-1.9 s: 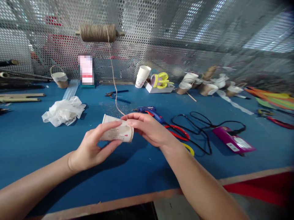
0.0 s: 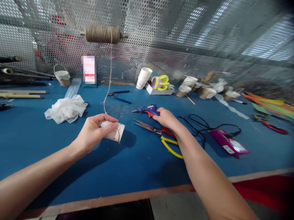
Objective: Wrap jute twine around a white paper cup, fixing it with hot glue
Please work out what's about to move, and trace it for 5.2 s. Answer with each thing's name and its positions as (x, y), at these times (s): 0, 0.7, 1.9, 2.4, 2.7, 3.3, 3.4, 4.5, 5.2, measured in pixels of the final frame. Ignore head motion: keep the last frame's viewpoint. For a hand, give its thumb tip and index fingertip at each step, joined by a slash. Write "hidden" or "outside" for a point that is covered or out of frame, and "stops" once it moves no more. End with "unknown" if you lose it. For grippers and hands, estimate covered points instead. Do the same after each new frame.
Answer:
white paper cup: (113, 131) (110, 127) (110, 127) (110, 126) (111, 125) (111, 123) (111, 123) (111, 127) (112, 123)
blue hot glue gun: (149, 111) (149, 126) (150, 128) (150, 126) (153, 125) (157, 125) (159, 130) (154, 133) (154, 129)
jute twine strand: (109, 89) (107, 87) (107, 87) (108, 85) stops
left hand: (120, 124)/(116, 123) (116, 119)/(112, 119) (116, 120)/(112, 119) (115, 120)/(113, 119) (115, 121)/(113, 120) (115, 124)/(115, 122) (116, 125)/(116, 123) (116, 120)/(113, 120) (116, 124)/(115, 122)
right hand: (152, 117)/(153, 114) (142, 135)/(144, 139) (144, 138)/(150, 145) (144, 135)/(151, 145) (146, 135)/(151, 144) (149, 137)/(152, 144) (149, 138)/(149, 139) (149, 145)/(147, 140) unknown

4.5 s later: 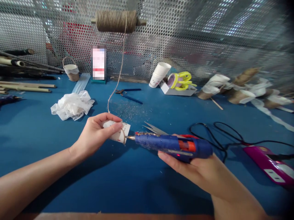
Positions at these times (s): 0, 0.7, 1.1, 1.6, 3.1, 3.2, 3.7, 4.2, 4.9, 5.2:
white paper cup: (118, 131) (118, 128) (118, 128) (117, 127) (121, 137) stops
blue hot glue gun: (172, 145) (173, 142) (174, 140) (163, 108) hidden hidden hidden hidden hidden hidden
jute twine strand: (119, 81) (118, 80) (119, 79) (118, 74) (151, 87) (151, 87) (157, 91) (153, 90) (147, 90) (150, 90)
left hand: (123, 123)/(120, 122) (124, 129)/(122, 126) (124, 130)/(123, 128) (122, 130)/(121, 127) (130, 135)/(126, 123) (130, 135)/(126, 123) (130, 132)/(125, 125) (130, 135)/(127, 127) stops

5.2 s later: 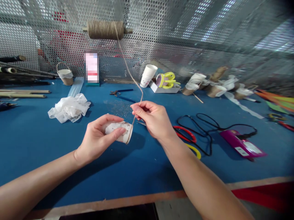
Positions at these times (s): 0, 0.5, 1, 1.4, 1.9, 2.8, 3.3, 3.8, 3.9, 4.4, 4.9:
white paper cup: (119, 131) (120, 131) (115, 127) (115, 127) (115, 122) (116, 127) stops
jute twine strand: (140, 89) (138, 89) (129, 87) (127, 86) (125, 84) (122, 87) (119, 88) stops
left hand: (125, 129)/(122, 123) (126, 129)/(123, 123) (121, 119)/(117, 115) (122, 122)/(117, 116) (121, 125)/(119, 120) (123, 122)/(119, 114) (121, 117)/(116, 114) (120, 117)/(116, 115) (120, 117)/(116, 114) (117, 117)/(116, 116) (120, 118)/(117, 115)
right hand: (131, 105)/(131, 108) (128, 107)/(129, 110) (123, 111)/(124, 113) (121, 113)/(123, 114) (130, 104)/(131, 114) (132, 117)/(129, 126) (127, 129)/(126, 130) (128, 129)/(127, 131) (128, 129)/(127, 131) (127, 128)/(127, 132) (128, 130)/(128, 134)

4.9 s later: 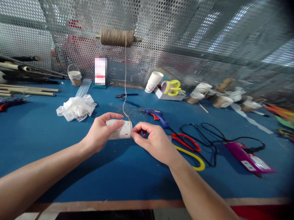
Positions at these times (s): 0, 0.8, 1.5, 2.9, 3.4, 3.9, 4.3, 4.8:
white paper cup: (119, 129) (124, 127) (124, 128) (130, 137) (138, 154) (131, 144) (131, 138) (122, 134)
blue hot glue gun: (156, 115) (156, 115) (156, 115) (156, 115) (156, 115) (156, 115) (157, 115) (170, 102)
jute twine strand: (125, 92) (127, 91) (131, 90) (126, 78) (119, 91) (118, 86) (122, 86) (121, 85)
left hand: (126, 120)/(122, 118) (130, 129)/(129, 120) (130, 130)/(129, 122) (134, 140)/(133, 129) (141, 159)/(140, 143) (132, 132)/(132, 133) (127, 136)/(131, 134) (125, 123)/(121, 126)
right hand: (132, 133)/(132, 137) (139, 118)/(134, 120) (149, 110)/(141, 113) (128, 63)/(126, 64) (123, 140)/(119, 142) (123, 122)/(119, 121) (163, 120)/(162, 121) (164, 113)/(164, 114)

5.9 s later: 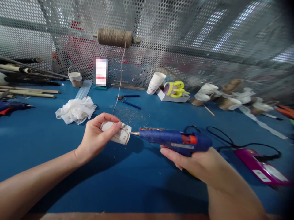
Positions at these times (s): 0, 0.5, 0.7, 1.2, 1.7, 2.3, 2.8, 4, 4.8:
blue hot glue gun: (175, 141) (173, 139) (173, 142) (176, 137) (183, 144) (180, 137) (181, 137) (183, 143) (183, 141)
left hand: (122, 124)/(118, 124) (122, 124)/(118, 125) (122, 125)/(118, 125) (123, 127)/(120, 127) (124, 133)/(122, 133) (126, 134)/(123, 135) (125, 136)/(125, 137) (124, 132)/(121, 132) (125, 134)/(123, 135)
right hand: (160, 148)/(171, 157) (159, 147)/(168, 154) (159, 148)/(166, 152) (161, 148)/(171, 155) (169, 151)/(179, 160) (166, 148)/(180, 158) (166, 146)/(181, 157) (169, 151)/(177, 159) (166, 148)/(176, 155)

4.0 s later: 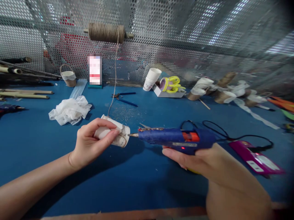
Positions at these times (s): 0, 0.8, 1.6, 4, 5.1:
white paper cup: (115, 132) (115, 133) (115, 132) (124, 154) (119, 141)
blue hot glue gun: (177, 139) (177, 137) (175, 138) (156, 115) (156, 115)
jute twine strand: (115, 83) (116, 83) (115, 83) (115, 105) (123, 96)
left hand: (118, 130)/(115, 131) (118, 133)/(117, 133) (117, 131)/(115, 131) (130, 158)/(129, 119) (125, 141)/(121, 116)
right hand: (163, 148)/(172, 155) (160, 145)/(170, 151) (162, 148)/(168, 152) (139, 113)/(134, 121) (134, 125)/(134, 126)

